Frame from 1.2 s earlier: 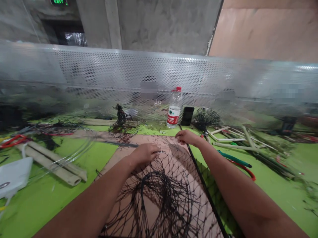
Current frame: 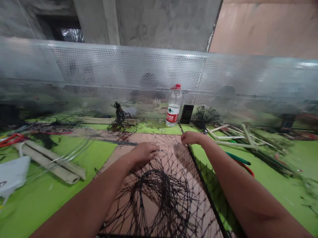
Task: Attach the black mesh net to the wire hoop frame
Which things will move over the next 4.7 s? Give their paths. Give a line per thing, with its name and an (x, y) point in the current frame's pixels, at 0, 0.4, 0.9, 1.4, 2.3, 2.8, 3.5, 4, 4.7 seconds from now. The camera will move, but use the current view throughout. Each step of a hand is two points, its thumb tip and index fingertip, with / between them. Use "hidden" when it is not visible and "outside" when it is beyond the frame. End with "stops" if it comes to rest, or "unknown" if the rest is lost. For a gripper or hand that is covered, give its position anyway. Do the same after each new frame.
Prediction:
silver wire hoop: (188, 183) (188, 184) (188, 182) (189, 178) (190, 177) (191, 177) (192, 179) (194, 180) (195, 180)
left hand: (157, 154)/(159, 152) (156, 154)/(159, 152) (157, 151)/(159, 150) (153, 140)/(156, 139) (157, 139)/(160, 134) (157, 140)/(160, 139) (158, 139)/(159, 140) (158, 140)/(159, 143) (160, 144)/(165, 142)
right hand: (186, 144)/(184, 145) (187, 143)/(186, 144) (185, 136)/(181, 133) (178, 128)/(176, 128) (179, 128)/(175, 122) (181, 130)/(176, 129) (176, 137)/(172, 139) (175, 140)/(169, 143) (170, 142)/(168, 145)

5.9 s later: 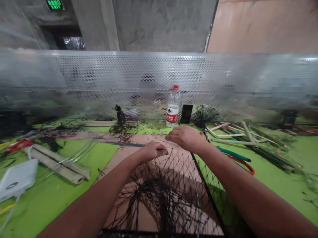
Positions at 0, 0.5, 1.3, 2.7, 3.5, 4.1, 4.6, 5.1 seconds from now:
left hand: (169, 153)/(165, 157) (161, 145)/(156, 150) (162, 148)/(157, 151) (162, 148)/(163, 147) (161, 146)/(162, 147) (161, 147)/(162, 148) (160, 147)/(161, 148) (163, 149)/(162, 151)
right hand: (170, 141)/(165, 141) (169, 142)/(165, 140) (165, 146)/(160, 143) (165, 146)/(163, 148) (165, 148)/(163, 148) (165, 148)/(164, 149) (168, 147)/(165, 150) (164, 144)/(167, 151)

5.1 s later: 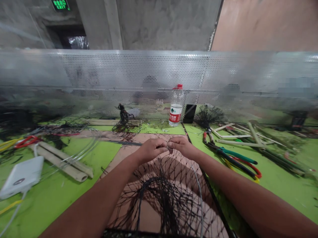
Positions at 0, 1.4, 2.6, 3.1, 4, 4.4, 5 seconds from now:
left hand: (167, 149)/(165, 151) (167, 149)/(167, 140) (168, 149)/(166, 146) (167, 150)/(167, 144) (168, 151)/(164, 147) (170, 151)/(165, 152) (169, 150)/(162, 155)
right hand: (168, 144)/(171, 151) (171, 145)/(168, 148) (175, 148)/(176, 154) (175, 148)/(174, 153) (172, 147)/(171, 149) (173, 148)/(173, 147) (173, 144)/(169, 141)

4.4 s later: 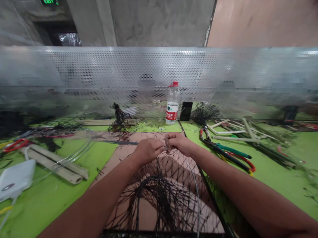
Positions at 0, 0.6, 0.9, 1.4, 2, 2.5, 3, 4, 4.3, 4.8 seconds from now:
left hand: (165, 149)/(162, 150) (165, 148)/(158, 153) (164, 148)/(158, 152) (163, 147)/(156, 151) (163, 149)/(156, 153) (163, 151)/(157, 155) (163, 147)/(156, 152) (163, 146)/(163, 149) (164, 147)/(157, 152) (164, 149)/(157, 153)
right hand: (169, 146)/(168, 145) (169, 142)/(164, 139) (168, 146)/(162, 144) (168, 147)/(161, 145) (167, 148)/(162, 147) (167, 148)/(162, 148) (164, 144)/(164, 147) (166, 144)/(166, 146) (167, 144)/(162, 146) (169, 146)/(161, 149)

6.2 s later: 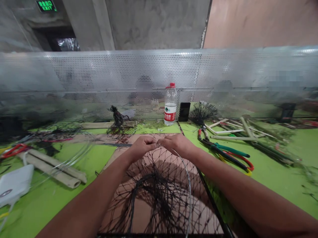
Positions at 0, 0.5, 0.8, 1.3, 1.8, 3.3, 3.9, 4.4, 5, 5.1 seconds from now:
left hand: (160, 146)/(157, 149) (160, 149)/(157, 152) (161, 150)/(160, 153) (160, 148)/(164, 146) (160, 147)/(160, 147) (161, 146)/(162, 144) stops
right hand: (164, 146)/(158, 143) (165, 146)/(161, 148) (168, 149)/(163, 151) (169, 143)/(164, 145) (168, 142)/(163, 144) (174, 129)/(172, 132) (168, 131)/(169, 132) (168, 130)/(170, 131) stops

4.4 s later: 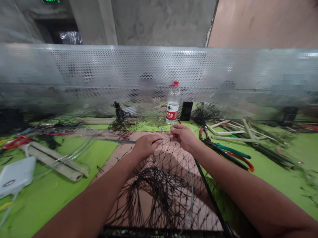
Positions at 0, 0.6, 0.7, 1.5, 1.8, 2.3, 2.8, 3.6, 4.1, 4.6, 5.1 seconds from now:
silver wire hoop: (191, 179) (191, 179) (191, 179) (190, 178) (189, 178) (188, 178) (187, 177) (189, 176) (192, 177) (189, 178) (184, 178)
left hand: (162, 141)/(163, 140) (162, 141)/(162, 141) (161, 141)/(161, 141) (157, 137)/(158, 137) (157, 137)/(158, 138) (158, 138)/(156, 142) (155, 136)/(153, 140) (155, 137)/(155, 140) (157, 136)/(158, 138) (163, 143)/(164, 138) (163, 135)/(159, 143)
right hand: (171, 128)/(173, 129) (171, 129)/(175, 127) (172, 129)/(175, 127) (168, 136)/(170, 133) (164, 136)/(165, 138) (167, 143)/(164, 143) (164, 138)/(164, 140) (170, 129)/(169, 130) (183, 118)/(183, 123) (170, 128)/(171, 133) (175, 123)/(175, 129)

